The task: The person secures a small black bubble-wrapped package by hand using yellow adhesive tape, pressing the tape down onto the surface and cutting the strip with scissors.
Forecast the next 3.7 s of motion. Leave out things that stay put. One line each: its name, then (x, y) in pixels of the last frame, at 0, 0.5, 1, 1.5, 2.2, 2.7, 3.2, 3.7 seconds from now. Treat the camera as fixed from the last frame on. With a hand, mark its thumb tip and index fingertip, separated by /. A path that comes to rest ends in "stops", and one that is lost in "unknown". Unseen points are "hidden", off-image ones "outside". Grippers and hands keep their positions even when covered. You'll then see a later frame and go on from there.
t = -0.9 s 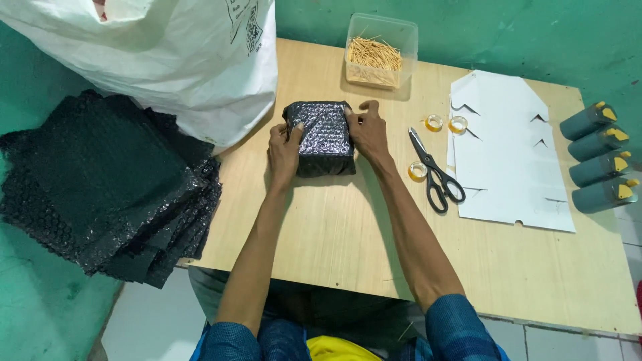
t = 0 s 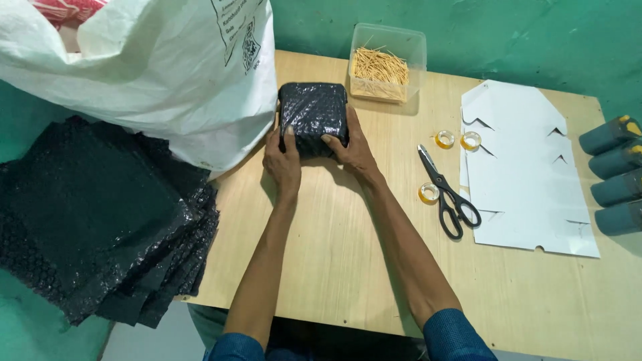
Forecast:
black bubble-wrapped package: (313, 118) (308, 96) (303, 68) (301, 62) stops
left hand: (291, 128)/(283, 127) (297, 124)/(282, 114) (296, 107)/(289, 87) (298, 106)/(288, 84) (300, 110)/(289, 84) (297, 110)/(284, 85) (307, 139)/(302, 119) (320, 190)/(316, 170)
right hand: (314, 136)/(342, 100) (313, 111)/(337, 87) (310, 78)/(333, 59) (309, 75)/(334, 59) (308, 81)/(332, 64) (306, 106)/(330, 80) (310, 137)/(322, 117) (322, 183)/(325, 163)

